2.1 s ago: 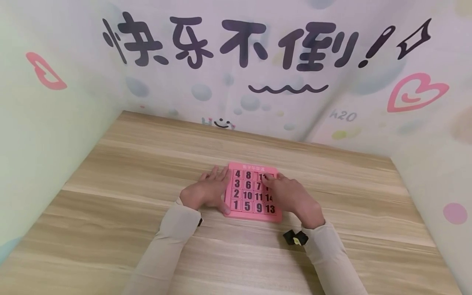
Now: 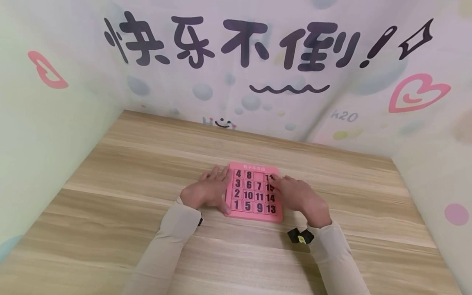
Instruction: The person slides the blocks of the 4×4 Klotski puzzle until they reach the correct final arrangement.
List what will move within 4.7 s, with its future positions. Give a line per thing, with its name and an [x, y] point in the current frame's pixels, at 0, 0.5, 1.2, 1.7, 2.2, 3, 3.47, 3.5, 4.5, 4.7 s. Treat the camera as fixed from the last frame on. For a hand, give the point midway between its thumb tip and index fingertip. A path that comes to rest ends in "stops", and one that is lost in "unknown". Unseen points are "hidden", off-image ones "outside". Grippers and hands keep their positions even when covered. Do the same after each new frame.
pink number 8 tile: [249, 175] [249, 175] [248, 175] [251, 175] [254, 175] [257, 175] [258, 175] [258, 175] [259, 175] hidden
right hand: [270, 183] [264, 179] [249, 182] [250, 181] [252, 181] [254, 181] [255, 181] [255, 181] [255, 180] [249, 178]

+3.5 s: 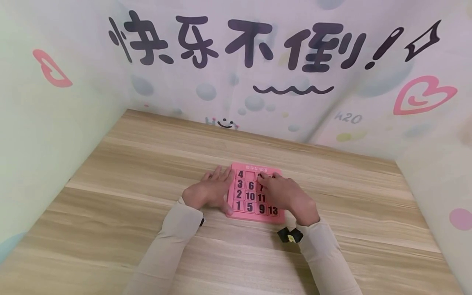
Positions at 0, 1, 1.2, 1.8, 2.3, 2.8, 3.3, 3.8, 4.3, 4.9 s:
pink number 4 tile: [240, 175] [240, 175] [240, 175] [241, 174] [242, 175] [244, 174] [246, 175] [249, 175] stops
right hand: [257, 182] [258, 181] [252, 179] [241, 180] [239, 183] [240, 183] [242, 183] [245, 183] stops

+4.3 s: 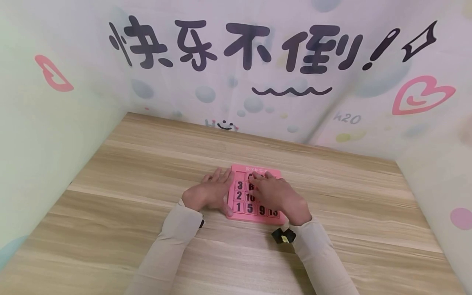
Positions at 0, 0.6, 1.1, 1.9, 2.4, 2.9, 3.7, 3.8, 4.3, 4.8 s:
right hand: [248, 184] [246, 184] [240, 195] [237, 196] [241, 189] [233, 197] unknown

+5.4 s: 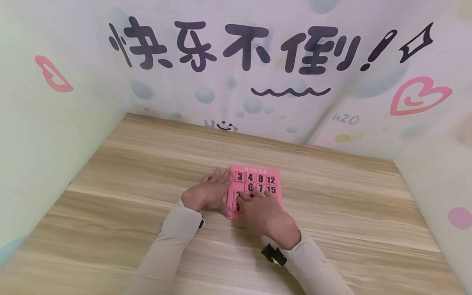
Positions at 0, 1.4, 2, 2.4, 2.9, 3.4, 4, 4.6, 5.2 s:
pink number 1 tile: [238, 207] hidden hidden hidden [239, 206] [239, 203] [239, 200] [239, 198] [238, 196]

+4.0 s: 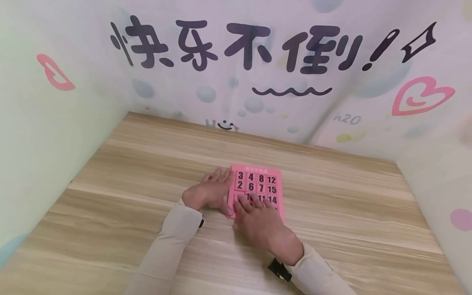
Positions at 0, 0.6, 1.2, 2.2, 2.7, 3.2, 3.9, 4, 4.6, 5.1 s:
pink number 5 tile: hidden hidden hidden [249, 208] [245, 207] [242, 207] stops

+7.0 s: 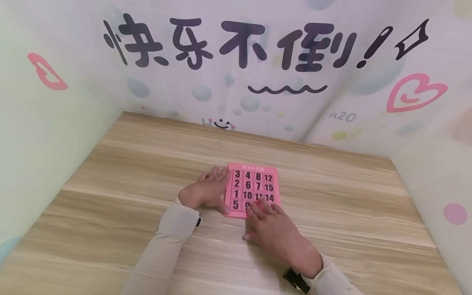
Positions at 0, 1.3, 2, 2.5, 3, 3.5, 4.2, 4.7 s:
pink number 14 tile: [269, 197] [269, 197] [269, 197] [269, 198] [269, 199] [269, 201] [269, 207] [269, 209]
right hand: [244, 222] [263, 223] [257, 223] [266, 207] [263, 209] [263, 213] [265, 218] [265, 222]

